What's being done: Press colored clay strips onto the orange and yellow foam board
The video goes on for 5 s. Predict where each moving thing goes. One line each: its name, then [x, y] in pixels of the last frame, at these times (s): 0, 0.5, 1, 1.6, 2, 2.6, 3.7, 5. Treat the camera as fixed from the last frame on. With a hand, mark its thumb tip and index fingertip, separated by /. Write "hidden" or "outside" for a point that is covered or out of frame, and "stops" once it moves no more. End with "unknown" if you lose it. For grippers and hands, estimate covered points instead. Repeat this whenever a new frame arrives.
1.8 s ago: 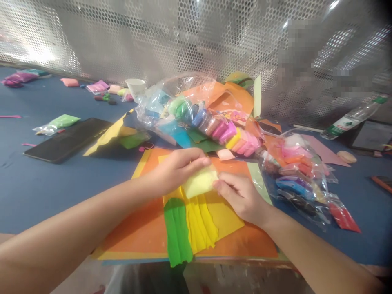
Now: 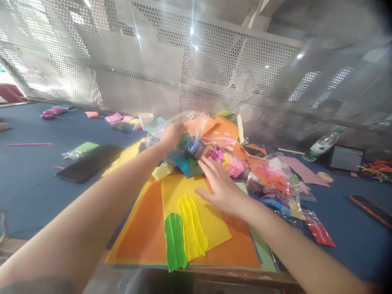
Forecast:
light green clay packet: hidden hidden hidden hidden hidden hidden [203, 156] [190, 181]
large clear plastic bag of clay packets: [186, 136] [182, 139] [179, 137] [181, 138] [182, 137] [177, 138] [172, 133] [173, 137]
left hand: [185, 128]/[185, 133] [181, 123]/[183, 128] [180, 121]/[183, 127] [184, 122]/[183, 128] [188, 122]/[183, 128] [175, 139]/[172, 123] [181, 144]/[171, 128] [191, 183]/[196, 176]
right hand: [198, 181]/[196, 161] [192, 137]/[189, 136] [188, 137]/[187, 137] [190, 134]/[185, 132] unknown

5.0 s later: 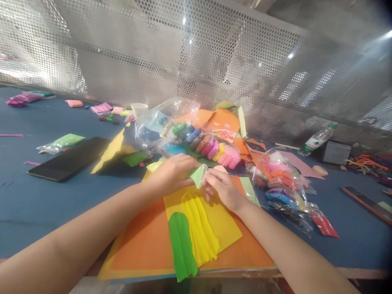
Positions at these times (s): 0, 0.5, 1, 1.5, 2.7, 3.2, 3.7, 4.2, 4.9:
light green clay packet: [198, 175] [199, 176] [197, 176] [201, 183] [205, 176] [203, 189] [203, 183] [195, 183] [198, 199]
left hand: [196, 178]/[201, 170] [197, 178]/[201, 171] [197, 179]/[200, 172] [200, 185]/[198, 180] [206, 185]/[190, 192] [209, 177]/[191, 192] [205, 197]/[208, 168] [194, 187]/[195, 171] [198, 196]/[205, 179]
right hand: [205, 175]/[206, 188] [205, 176]/[206, 188] [201, 177]/[204, 187] [201, 172]/[202, 184] [202, 185]/[212, 198] [205, 186]/[214, 198] [208, 182]/[214, 192] [199, 189]/[191, 177] [200, 211]/[199, 209]

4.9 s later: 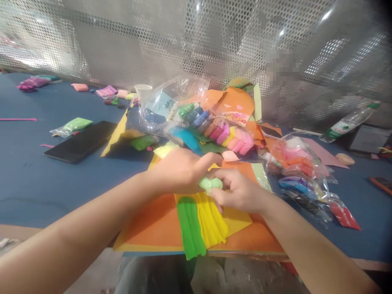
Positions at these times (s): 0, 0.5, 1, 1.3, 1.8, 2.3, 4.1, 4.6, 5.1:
light green clay packet: [206, 184] [180, 140] [183, 144] [182, 144] [179, 140] [180, 143] [163, 141] stops
light green clay lump: [216, 184] [254, 146] [245, 151] [241, 154] [234, 159] hidden hidden hidden hidden
left hand: [206, 180]/[213, 164] [189, 146]/[173, 133] [184, 149]/[181, 139] [181, 148]/[179, 139] [183, 144]/[177, 134] [184, 148]/[179, 133] [262, 174]/[279, 164] [249, 163]/[262, 142] [229, 156]/[239, 150]
right hand: [208, 195]/[207, 193] [260, 126]/[250, 145] [246, 134]/[242, 150] [265, 128]/[255, 161] [231, 149]/[230, 138] [245, 134]/[252, 159] unknown

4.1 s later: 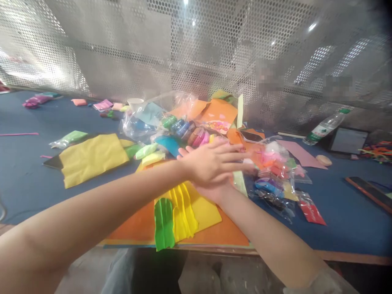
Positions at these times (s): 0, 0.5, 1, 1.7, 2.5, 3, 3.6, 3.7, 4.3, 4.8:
light green clay packet: [146, 151] [146, 151] [146, 151] [144, 151] [180, 158] [189, 168] [187, 175] [179, 172] [137, 157] [123, 162]
light green clay lump: hidden hidden hidden [199, 157] [199, 166] [199, 174] [197, 178] [197, 176] [210, 161] [203, 160]
left hand: [228, 178]/[244, 169] [219, 169]/[230, 150] [201, 163]/[211, 158] [149, 150]/[148, 143] [180, 164]/[178, 150] [180, 170]/[191, 150] [179, 169]/[187, 167] [165, 165]/[172, 164] [147, 167]/[142, 138] [209, 182]/[214, 148]

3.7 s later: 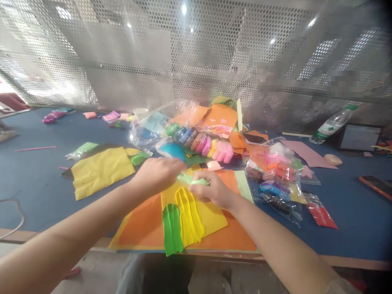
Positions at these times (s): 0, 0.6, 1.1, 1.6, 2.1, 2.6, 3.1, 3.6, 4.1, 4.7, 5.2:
light green clay packet: [184, 178] [144, 164] [131, 171] stops
light green clay lump: [201, 182] [213, 167] [206, 166] [200, 165] [166, 153] [207, 175] [212, 177] [187, 161] [182, 168] stops
left hand: [170, 171]/[177, 170] [154, 173]/[148, 146] [213, 188]/[217, 154] [207, 185]/[210, 152] [183, 151]/[168, 157] [204, 179]/[205, 160] [197, 184]/[193, 144] [195, 169]/[196, 157] [185, 155]/[186, 166] [205, 190]/[200, 149] [195, 160]/[194, 166]
right hand: [192, 184]/[204, 187] [213, 163]/[206, 151] [205, 160]/[206, 160] [217, 147]/[197, 160] [205, 158]/[195, 157] [208, 152]/[207, 162] [217, 151]/[206, 157] [212, 154]/[202, 150] [204, 158]/[198, 156] [214, 153]/[221, 175] [213, 152]/[187, 158]

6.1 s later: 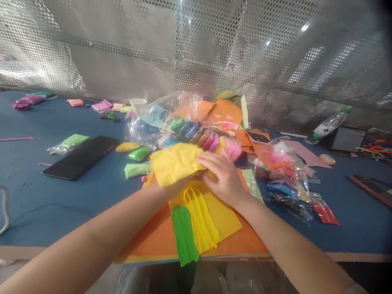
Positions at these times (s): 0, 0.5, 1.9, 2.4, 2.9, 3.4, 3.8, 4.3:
light green clay lump: hidden hidden [216, 175] [210, 168] [205, 161] [209, 164] [208, 170] [211, 164]
yellow sheet with blue spots on one side: [177, 163] [217, 130] [260, 146] stops
left hand: [198, 159]/[206, 157] [197, 144]/[195, 148] [217, 179]/[227, 155] [218, 182]/[215, 144] [211, 166]/[209, 156] [216, 172]/[216, 158] [216, 175]/[220, 163] [219, 173]/[220, 155]
right hand: [207, 172]/[200, 160] [228, 147]/[229, 152] [216, 153]/[202, 157] [234, 147]/[233, 174] [216, 158]/[206, 162] [217, 159]/[205, 161] [211, 165]/[203, 162] [216, 158]/[210, 161]

